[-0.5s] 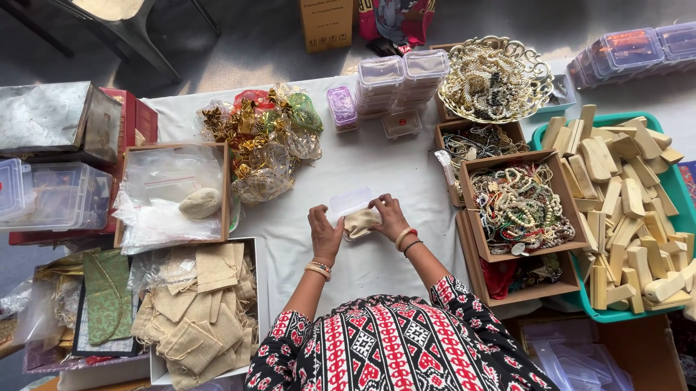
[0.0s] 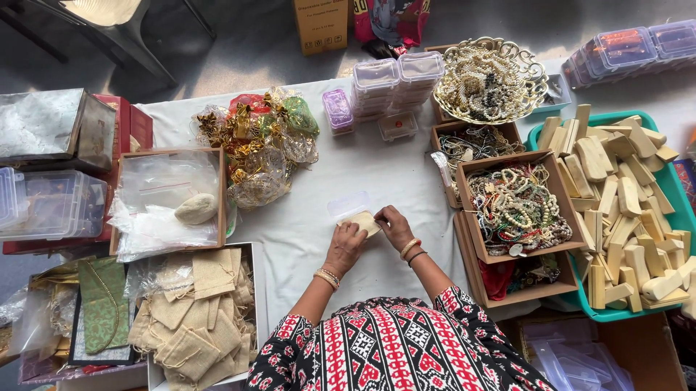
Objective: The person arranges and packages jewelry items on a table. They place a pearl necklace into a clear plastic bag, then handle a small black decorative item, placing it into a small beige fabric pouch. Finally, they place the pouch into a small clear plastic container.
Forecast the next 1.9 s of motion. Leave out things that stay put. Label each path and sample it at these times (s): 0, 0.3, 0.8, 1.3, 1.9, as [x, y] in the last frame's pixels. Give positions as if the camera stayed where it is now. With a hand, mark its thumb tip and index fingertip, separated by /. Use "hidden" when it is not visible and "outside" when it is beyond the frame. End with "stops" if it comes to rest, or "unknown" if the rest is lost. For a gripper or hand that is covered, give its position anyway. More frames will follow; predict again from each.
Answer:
small beige fabric pouch: [361, 223] [354, 214] stops
left hand: [365, 239]/[363, 234] [353, 226]/[349, 222] [356, 227]/[356, 222] [352, 232]/[359, 223] [354, 237]/[353, 231]
right hand: [376, 220]/[377, 216] [379, 216]/[380, 212] [359, 244]/[354, 233] [365, 220]/[365, 217] [363, 227]/[363, 222]

